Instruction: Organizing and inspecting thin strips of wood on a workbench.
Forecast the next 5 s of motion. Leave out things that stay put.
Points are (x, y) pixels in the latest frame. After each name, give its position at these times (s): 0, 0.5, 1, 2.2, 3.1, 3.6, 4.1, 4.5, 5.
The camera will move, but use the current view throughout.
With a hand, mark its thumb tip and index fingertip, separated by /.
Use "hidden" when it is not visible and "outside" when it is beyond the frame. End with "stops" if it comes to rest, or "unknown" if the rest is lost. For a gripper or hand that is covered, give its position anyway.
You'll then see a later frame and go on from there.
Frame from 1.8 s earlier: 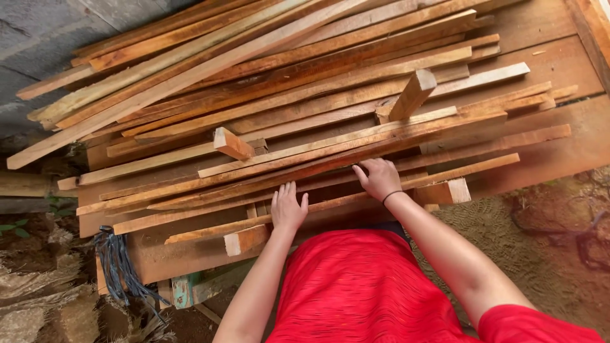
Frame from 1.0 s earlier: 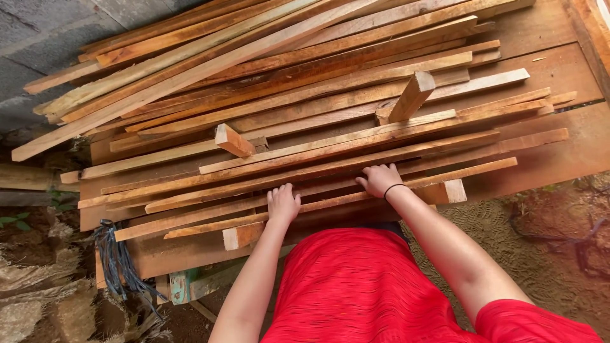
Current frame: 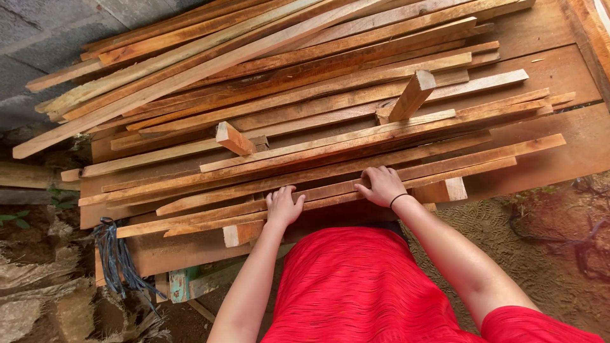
medium brown wood strip with a tapered end: (326, 171) (326, 171) (326, 171) (330, 181) (328, 183) (328, 181) (329, 178) (332, 184) (333, 187)
left hand: (302, 196)/(294, 189) (308, 200)/(298, 196) (304, 196)/(295, 189) (301, 186)/(294, 180) (297, 191)/(290, 183) (305, 189)/(293, 186) (296, 186)/(288, 178) (305, 196)/(294, 188) (299, 215)/(293, 190)
right hand: (357, 186)/(364, 177) (352, 199)/(362, 183) (355, 191)/(360, 174) (359, 176)/(364, 167) (360, 175)/(365, 166) (353, 185)/(363, 170) (357, 174)/(364, 164) (356, 186)/(361, 174) (366, 205)/(366, 175)

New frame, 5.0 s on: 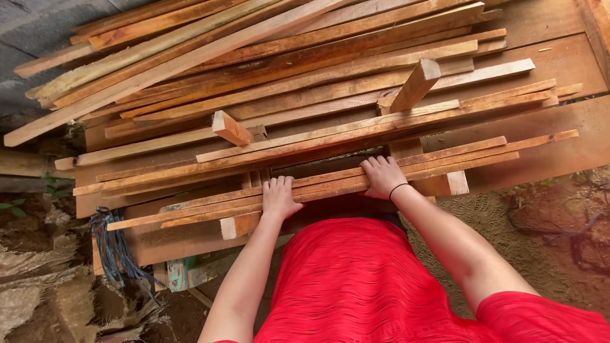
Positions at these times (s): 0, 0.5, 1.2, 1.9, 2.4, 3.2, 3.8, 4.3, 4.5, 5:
long brown wood strip: hidden (330, 154) (326, 160) (326, 159) (324, 161) (325, 167) (325, 167) (328, 168) stops
left hand: (297, 205)/(290, 180) (307, 181)/(289, 165) (299, 174)/(283, 164) (298, 166)/(286, 164) (299, 166)/(290, 166) (292, 172)/(283, 165) (306, 180)/(289, 171) (300, 205)/(290, 171) (301, 205)/(291, 170) (306, 170)/(296, 153)
right hand: (364, 196)/(365, 165) (354, 174)/(360, 149) (351, 168)/(362, 149) (356, 142)/(365, 140) (355, 159)/(366, 151) (354, 159)/(363, 151) (349, 186)/(359, 156) (366, 195)/(363, 155) (367, 195)/(364, 155) (350, 163)/(354, 138)

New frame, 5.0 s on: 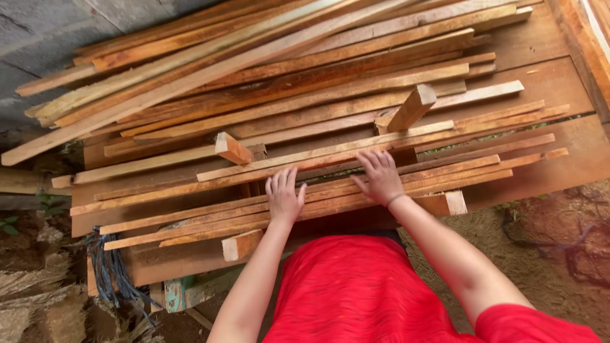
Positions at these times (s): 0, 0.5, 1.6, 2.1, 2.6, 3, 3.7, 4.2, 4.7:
long orange wood strip: (317, 162) (321, 162) (327, 209) (327, 205) (331, 204) (335, 203) (325, 206) stops
left hand: (307, 184)/(296, 167) (300, 175)/(297, 164) (306, 218)/(302, 207) (301, 216)/(304, 205) (308, 216)/(304, 200) (307, 218)/(306, 206) (302, 219)/(304, 207) (306, 191)/(301, 187) (303, 176)/(294, 162)
right hand: (351, 177)/(355, 152) (356, 161)/(356, 148) (365, 206)/(363, 192) (364, 205)/(363, 193) (357, 202)/(361, 190) (361, 209)/(360, 195) (360, 207)/(358, 195) (350, 184)/(353, 173) (344, 169)/(349, 150)

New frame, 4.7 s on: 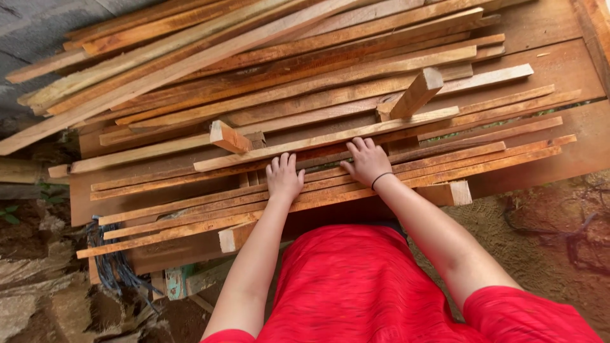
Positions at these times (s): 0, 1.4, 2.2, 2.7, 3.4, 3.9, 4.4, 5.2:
extra-long golden wood strip: (334, 150) (334, 162) (337, 174) (338, 182) (339, 183) (341, 192) (341, 176) (339, 191)
left hand: (302, 171)/(293, 156) (298, 167)/(293, 169) (305, 184)/(301, 177) (307, 186)/(302, 182) (309, 197)/(304, 189) (311, 208)/(312, 190) (305, 191)/(306, 178) (316, 212)/(307, 190)
right hand: (344, 164)/(349, 145) (348, 156)/(356, 154) (348, 172)/(349, 163) (341, 183)/(349, 169) (342, 190)/(352, 178) (343, 203)/(347, 185) (340, 185)/(339, 174) (342, 205)/(338, 181)

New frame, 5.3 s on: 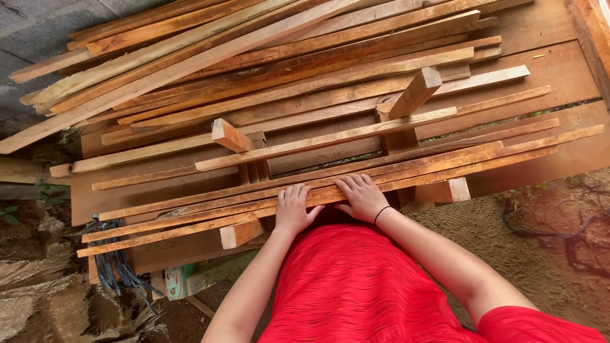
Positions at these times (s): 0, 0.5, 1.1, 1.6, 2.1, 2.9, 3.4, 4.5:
short pale wood strip: (326, 139) (326, 139) (326, 138) (332, 156) (332, 160) (335, 174) stops
left hand: (321, 209)/(309, 188) (301, 177)/(291, 176) (292, 154)/(289, 144) (295, 167)/(290, 166) (293, 172)/(288, 161) (297, 185)/(292, 177) (297, 186)/(292, 172) (308, 188)/(299, 179)
right hand: (338, 207)/(337, 181) (341, 171)/(349, 163) (342, 142)/(343, 131) (344, 151)/(349, 146) (350, 159)/(349, 145) (349, 171)/(351, 164) (351, 175)/(351, 163) (344, 185)/(347, 168)

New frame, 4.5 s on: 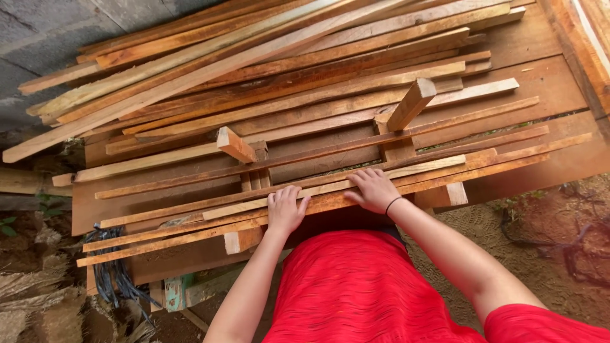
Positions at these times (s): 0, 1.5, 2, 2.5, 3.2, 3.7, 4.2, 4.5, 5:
long thin orange-brown wood strip: (319, 152) (323, 154) (327, 158) (326, 162) (328, 171) (326, 178) stops
left hand: (309, 198)/(300, 189) (315, 201)/(301, 191) (308, 161)/(299, 157) (303, 162)/(300, 164) (300, 170)/(297, 170) (311, 187)/(299, 181) (310, 214)/(300, 176) stops
right hand: (345, 195)/(348, 177) (336, 150)/(340, 137) (346, 157)/(351, 152) (343, 159)/(352, 154) (345, 162)/(353, 159) (339, 189)/(348, 170) (353, 208)/(347, 166) stops

